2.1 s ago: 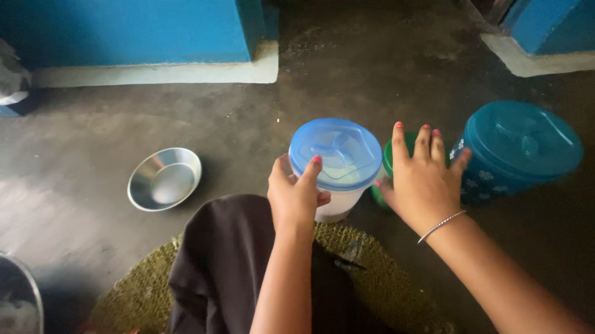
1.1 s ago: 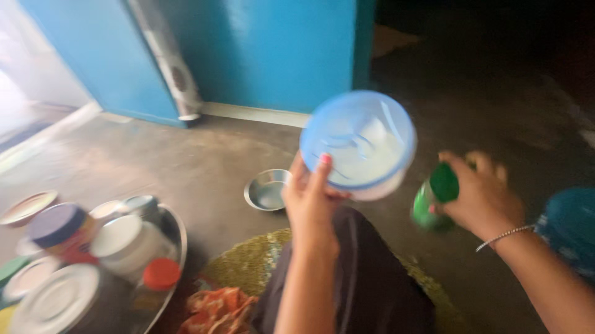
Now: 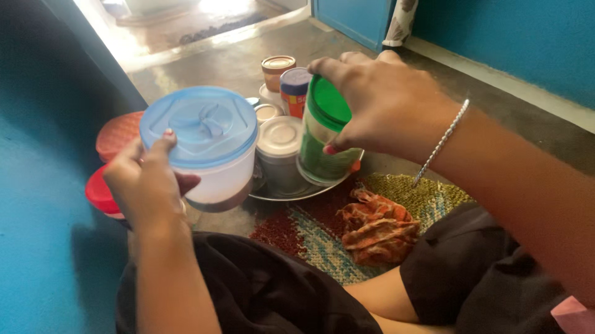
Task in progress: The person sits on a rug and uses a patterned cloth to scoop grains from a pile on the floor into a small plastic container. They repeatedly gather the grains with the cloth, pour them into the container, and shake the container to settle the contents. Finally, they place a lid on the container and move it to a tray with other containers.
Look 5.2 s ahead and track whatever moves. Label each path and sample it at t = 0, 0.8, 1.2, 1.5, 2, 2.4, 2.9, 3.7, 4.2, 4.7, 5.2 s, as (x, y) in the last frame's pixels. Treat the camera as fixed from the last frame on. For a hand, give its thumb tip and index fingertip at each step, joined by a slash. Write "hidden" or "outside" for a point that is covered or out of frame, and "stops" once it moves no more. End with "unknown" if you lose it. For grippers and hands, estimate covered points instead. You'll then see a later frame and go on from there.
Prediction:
translucent container with blue lid: (205, 144) (180, 175) (180, 182) (176, 181) (177, 187) (171, 181) stops
clear jar with green lid: (329, 130) (198, 106) (179, 117) (168, 130) (155, 142) (165, 129) stops
teal floral container: hidden hidden hidden hidden hidden hidden hidden outside outside outside (392, 135)
left hand: (168, 134)/(169, 128) (169, 182)/(148, 184) (173, 202)/(150, 211) (167, 195)/(157, 226) (163, 193)/(161, 215) (154, 196)/(161, 205) (252, 151)/(198, 118) outside outside outside/(594, 73) (365, 75)/(343, 84)
right hand: (325, 158)/(315, 62) (209, 122)/(192, 65) (194, 140)/(162, 84) (179, 154)/(155, 110) (155, 164)/(161, 136) (178, 191)/(184, 154) (410, 192)/(412, 126) outside outside outside (426, 186)/(416, 105)

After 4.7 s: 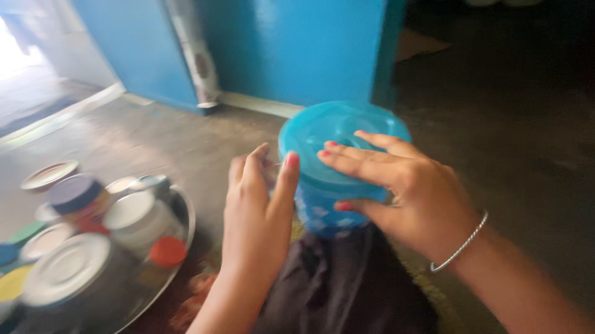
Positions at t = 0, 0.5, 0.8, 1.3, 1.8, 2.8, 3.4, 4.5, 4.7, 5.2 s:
teal floral container: (339, 167) (131, 255) (30, 285) outside outside outside stops
round steel tray of jars: (88, 260) (88, 260) (88, 260) (88, 260) (88, 260) (88, 260) (110, 268) (104, 268) (107, 266) (120, 262)
left hand: (292, 158)/(262, 141) outside/(16, 244) outside outside outside (47, 293)/outside (99, 284)/(35, 296) (75, 327)/outside (73, 329)/outside (56, 311)/outside
right hand: (340, 212)/(324, 155) outside/(50, 267) outside/(8, 260) outside outside/(7, 280) (239, 252)/(259, 186) (240, 247)/(253, 221) (210, 262)/(195, 244) (211, 261)/(199, 243) (230, 250)/(220, 233)

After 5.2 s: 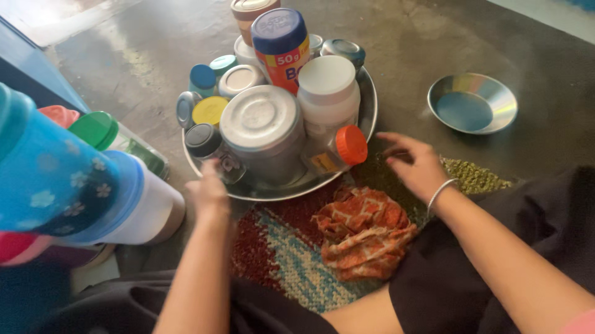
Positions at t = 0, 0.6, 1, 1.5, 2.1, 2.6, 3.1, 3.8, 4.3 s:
orange patterned cloth: (365, 234) (347, 223) (379, 158) (275, 86) (303, 78) stops
small steel bowl: (472, 104) (472, 104) (472, 104) (472, 104) (472, 104) (493, 110) (517, 91) (312, 62) (296, 66)
left hand: (214, 152)/(198, 175) (193, 160)/(217, 152) (192, 160)/(208, 156) (197, 150)/(216, 145) (209, 151)/(202, 157) (217, 148)/(208, 157) (210, 143)/(208, 147) (183, 95)/(187, 102) (262, 68)/(228, 43)
right hand: (388, 161)/(380, 136) (352, 248)/(337, 224) (362, 115)/(350, 98) (297, 117)/(274, 66) (482, 155)/(480, 152) (486, 139)/(497, 132) (542, 124)/(547, 124) (347, 84)/(346, 53) (341, 48)/(341, 8)

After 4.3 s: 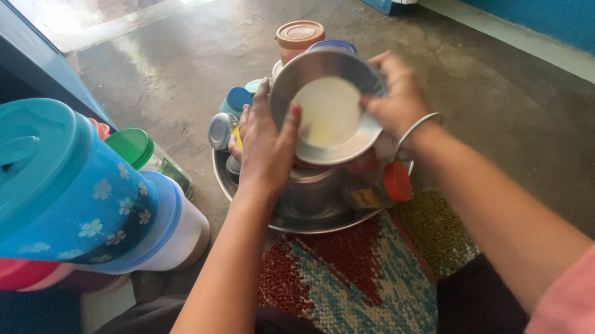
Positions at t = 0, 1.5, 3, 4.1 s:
round steel tray of jars: (311, 167) (311, 167) (328, 164) outside
left hand: (293, 107)/(262, 81) (257, 107)/(232, 111) (237, 112)/(243, 129) unknown
right hand: (366, 91)/(369, 56) (364, 98)/(376, 61) (422, 91)/(411, 100) outside

